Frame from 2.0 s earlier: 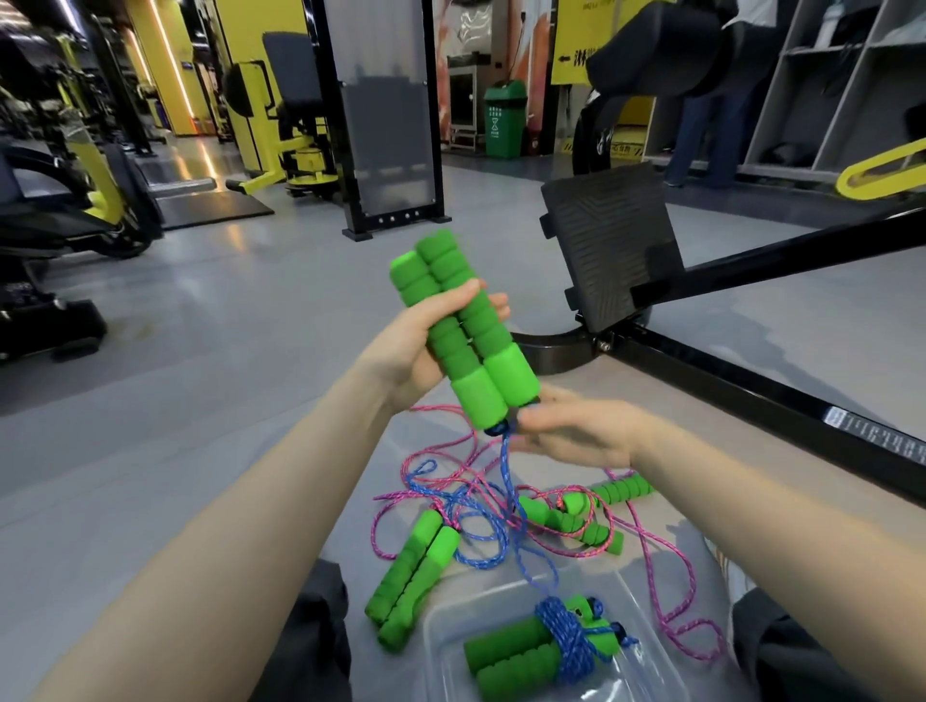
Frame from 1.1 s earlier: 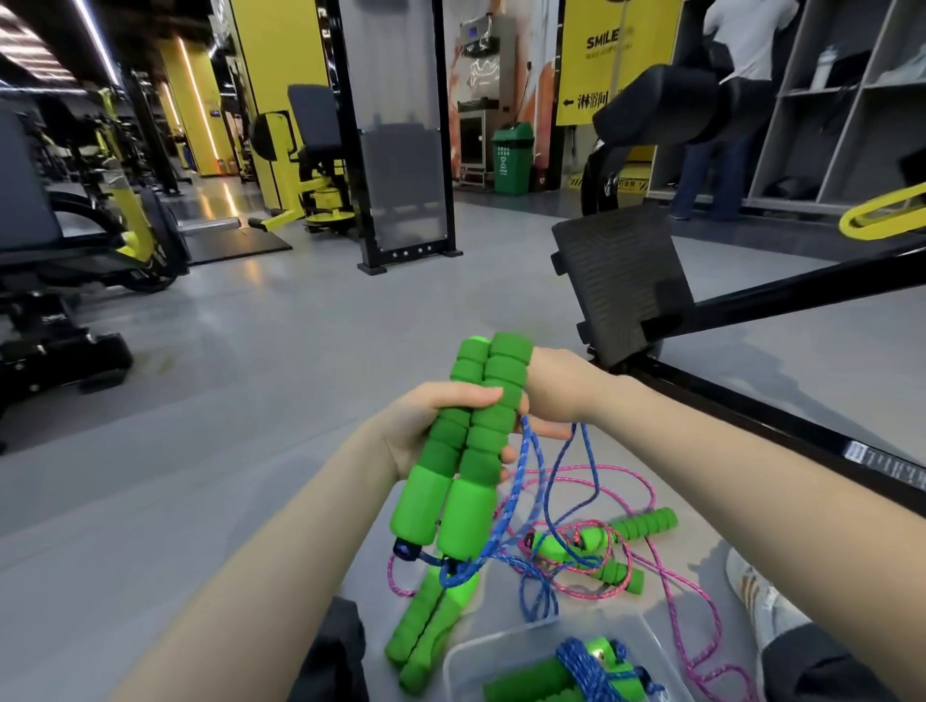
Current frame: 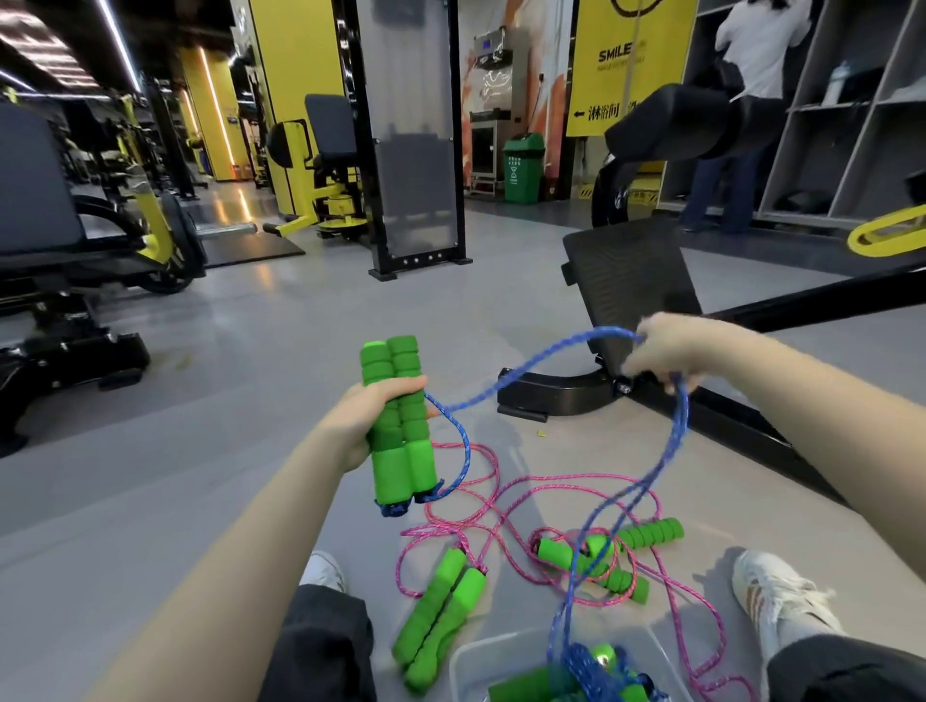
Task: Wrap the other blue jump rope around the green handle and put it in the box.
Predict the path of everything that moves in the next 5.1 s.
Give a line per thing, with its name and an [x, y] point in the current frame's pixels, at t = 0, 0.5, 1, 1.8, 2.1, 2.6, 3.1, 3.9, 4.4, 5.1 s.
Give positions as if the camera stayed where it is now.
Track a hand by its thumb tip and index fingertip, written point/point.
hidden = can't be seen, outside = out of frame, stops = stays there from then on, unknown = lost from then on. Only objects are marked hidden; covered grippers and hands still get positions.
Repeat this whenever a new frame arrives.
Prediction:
blue jump rope with green handles: [398, 423] [474, 366] [504, 441] [468, 451] [480, 462] [528, 463] [492, 458] [492, 431] [527, 497] [486, 458]
left hand: [430, 385]/[428, 383] [491, 329]/[494, 329] [503, 487]/[523, 386] [496, 403]/[487, 465] [513, 420]/[502, 480] [544, 414]/[562, 488] [525, 420]/[519, 455] [518, 401]/[511, 447] [556, 504]/[522, 517] [525, 444]/[491, 474]
right hand: [626, 370]/[640, 364] [477, 448]/[508, 401] [550, 486]/[544, 431] [563, 483]/[556, 490] [557, 407]/[555, 419] [577, 451]/[548, 440] [578, 429]/[561, 446] [584, 484]/[564, 489] [562, 408]/[533, 414] [573, 461]/[546, 469]

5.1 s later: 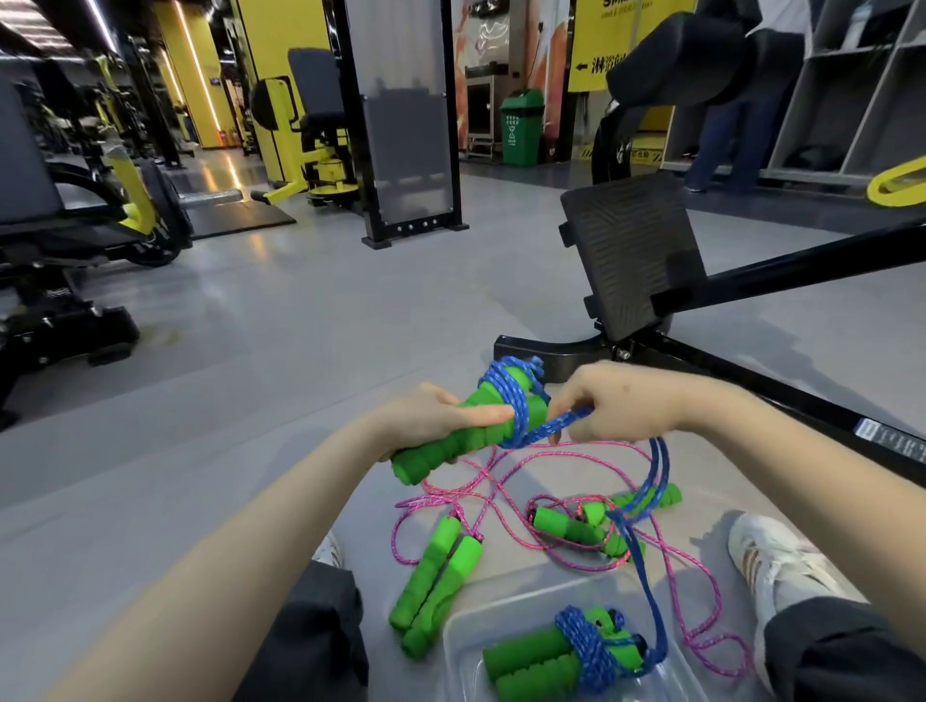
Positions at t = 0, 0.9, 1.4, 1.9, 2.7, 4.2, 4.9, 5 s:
blue jump rope with green handles: [475, 426] [509, 402] [505, 413] [499, 415] [447, 409] [465, 392] [557, 463] [554, 421]
left hand: [515, 411]/[480, 442] [529, 387]/[527, 423] [528, 394]/[532, 430] [507, 428]/[511, 428] [498, 398]/[466, 429] [481, 352]/[478, 383] [577, 450]/[573, 488] [577, 399]/[576, 454]
right hand: [566, 428]/[538, 436] [529, 443]/[534, 446] [533, 344]/[556, 390] [567, 384]/[589, 383] [555, 362]/[562, 380] [526, 419]/[554, 447] [552, 347]/[558, 377] [556, 328]/[528, 365]

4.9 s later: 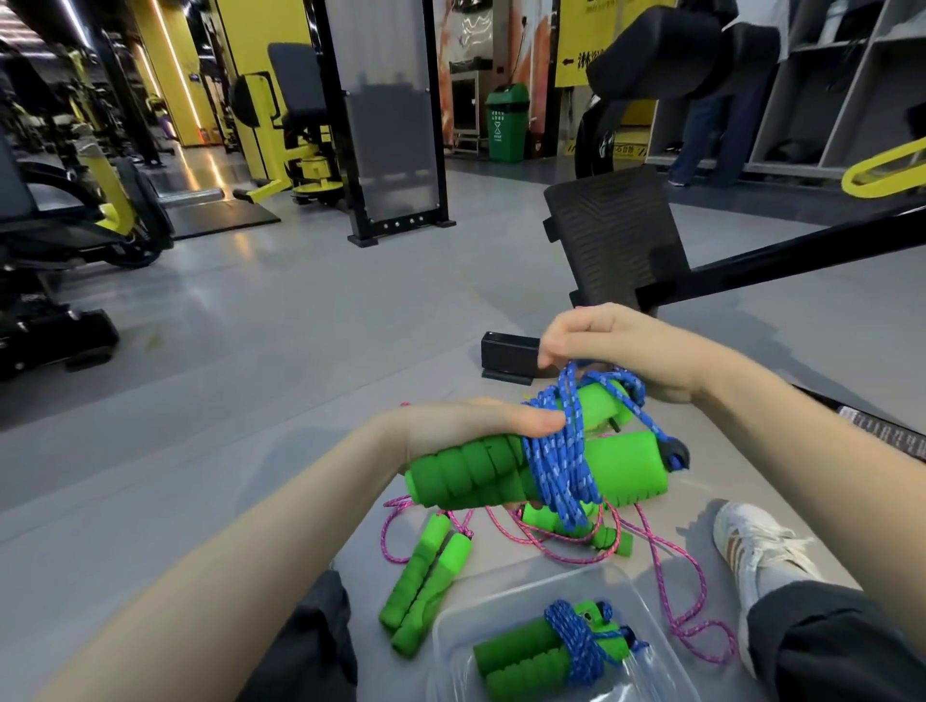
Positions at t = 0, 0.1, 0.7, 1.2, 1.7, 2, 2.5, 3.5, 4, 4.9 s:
blue jump rope with green handles: [538, 459] [534, 417] [514, 394] [483, 368] [480, 372] [470, 369] [479, 363] [498, 360] [495, 363] [487, 384]
left hand: [558, 445]/[554, 483] [557, 394]/[556, 450] [553, 373]/[543, 381] [519, 388]/[509, 365] [491, 370]/[507, 390] [476, 354]/[498, 357] [480, 347]/[499, 349] [502, 321]/[514, 341] [498, 325]/[510, 340] [481, 339]/[515, 367]
right hand: [532, 343]/[538, 373] [535, 324]/[507, 361] [523, 342]/[521, 356] [527, 339]/[521, 358] [538, 324]/[524, 328] [550, 377]/[499, 324] [530, 304]/[520, 320] [546, 298]/[534, 296] [534, 316]/[522, 316] [524, 334]/[514, 322]

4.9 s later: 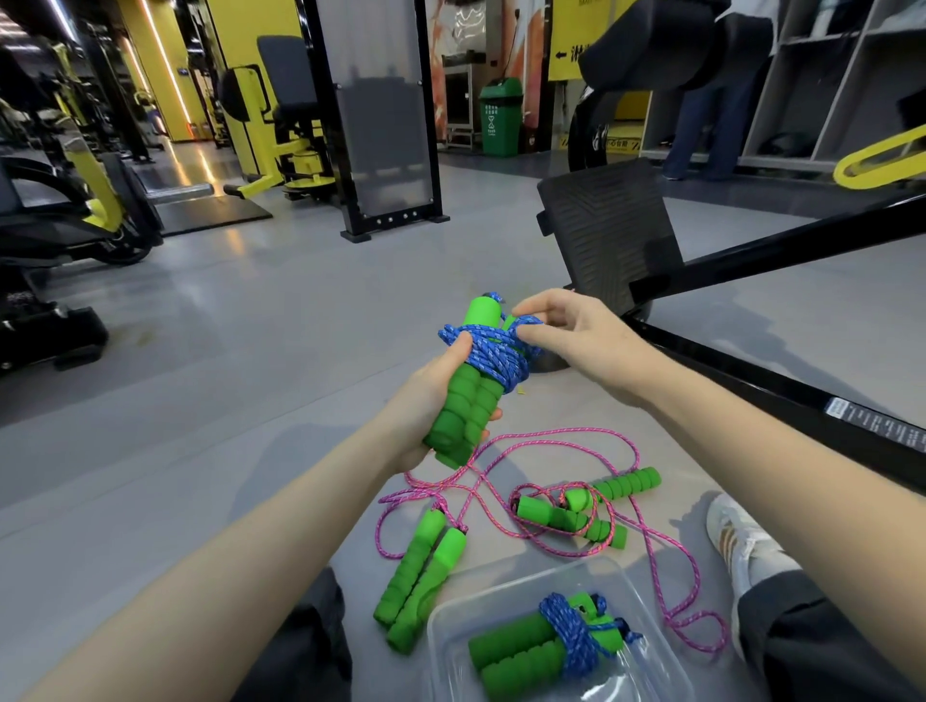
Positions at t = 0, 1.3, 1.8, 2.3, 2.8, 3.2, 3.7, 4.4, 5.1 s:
blue jump rope with green handles: [479, 378] [504, 532] [530, 603] [571, 535] [556, 686] outside outside outside outside
left hand: [472, 332]/[507, 360] [533, 549]/[534, 530] [551, 606]/[544, 600] [562, 561]/[551, 531] [521, 632]/[512, 654] [523, 668]/[518, 683] [534, 689]/[495, 698] [499, 684]/[504, 682] outside/[511, 672]
right hand: [516, 326]/[506, 315] [556, 547]/[501, 440] [576, 588]/[543, 482] [562, 574]/[555, 507] outside/[530, 632] outside/[543, 646] outside/[543, 643] outside/[542, 659] outside/[563, 639]

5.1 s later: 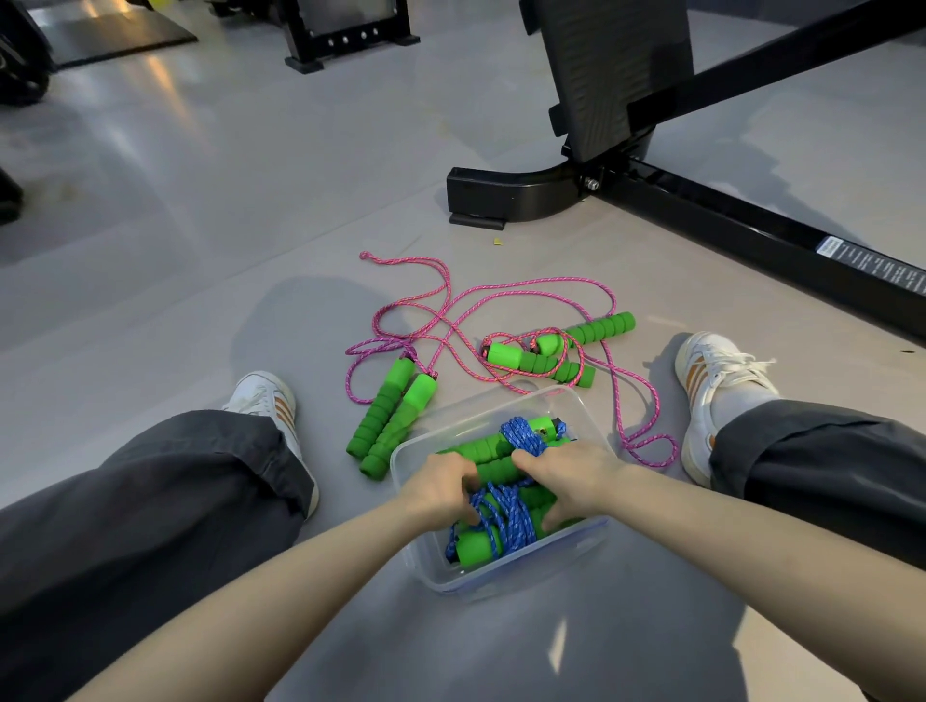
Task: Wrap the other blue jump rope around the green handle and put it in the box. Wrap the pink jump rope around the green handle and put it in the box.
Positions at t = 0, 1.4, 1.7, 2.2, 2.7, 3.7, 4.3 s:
blue jump rope with green handles: [506, 521] [522, 486] [522, 486] [522, 486] [522, 486] hidden hidden
pink jump rope with green handles: [557, 350] [571, 332] [575, 339] [587, 320] [508, 168] [412, 39] [393, 95]
left hand: [481, 519]/[476, 489] [538, 329]/[536, 331] [446, 317]/[449, 328] [506, 273]/[489, 294] [552, 172]/[561, 135] [491, 37]/[488, 31] [433, 1]/[414, 2]
right hand: [542, 522]/[526, 461] [592, 352]/[579, 327] [627, 335]/[610, 320] [625, 316]/[607, 294] [521, 97]/[480, 85] [430, 199]/[450, 107] [424, 240]/[444, 163]

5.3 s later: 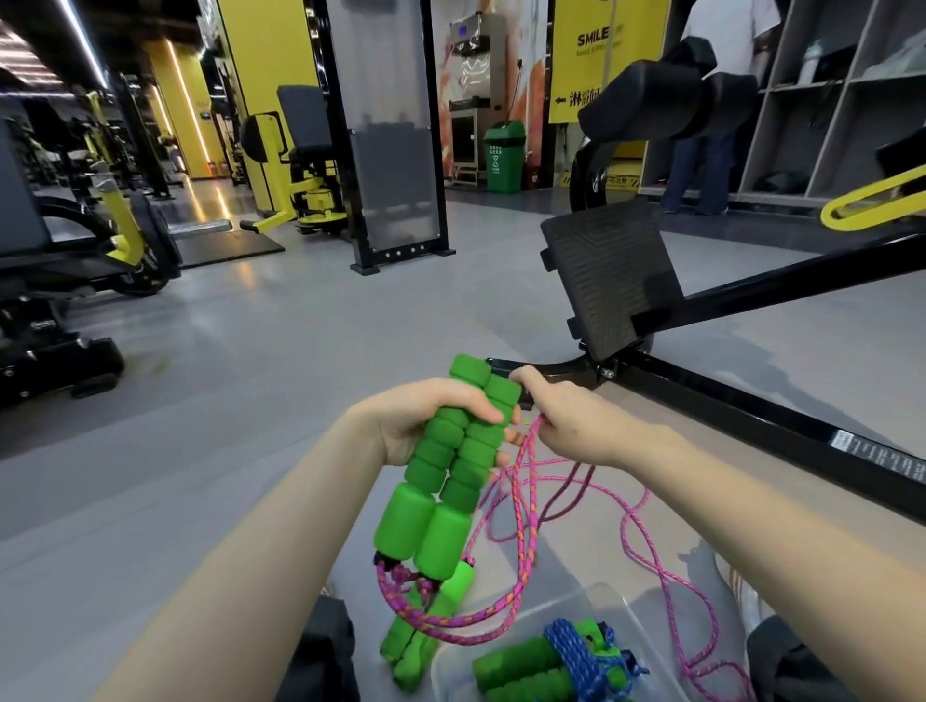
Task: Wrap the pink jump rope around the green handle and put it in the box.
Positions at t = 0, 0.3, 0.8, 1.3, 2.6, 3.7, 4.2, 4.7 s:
pink jump rope with green handles: [451, 466] [438, 460] [382, 395] [380, 439] [494, 437] [534, 447] [475, 412] [512, 413]
left hand: [498, 423]/[521, 424] [483, 421]/[501, 416] [392, 333]/[390, 337] [441, 401]/[421, 398] [485, 472]/[462, 421] [529, 438]/[502, 472] [493, 407]/[435, 438] [508, 387]/[498, 453]
right hand: [549, 416]/[512, 381] [538, 432]/[528, 423] [584, 204]/[567, 244] [494, 427]/[494, 376] [538, 478]/[514, 404] [537, 427]/[559, 443] [562, 420]/[557, 436] [537, 451]/[551, 464]

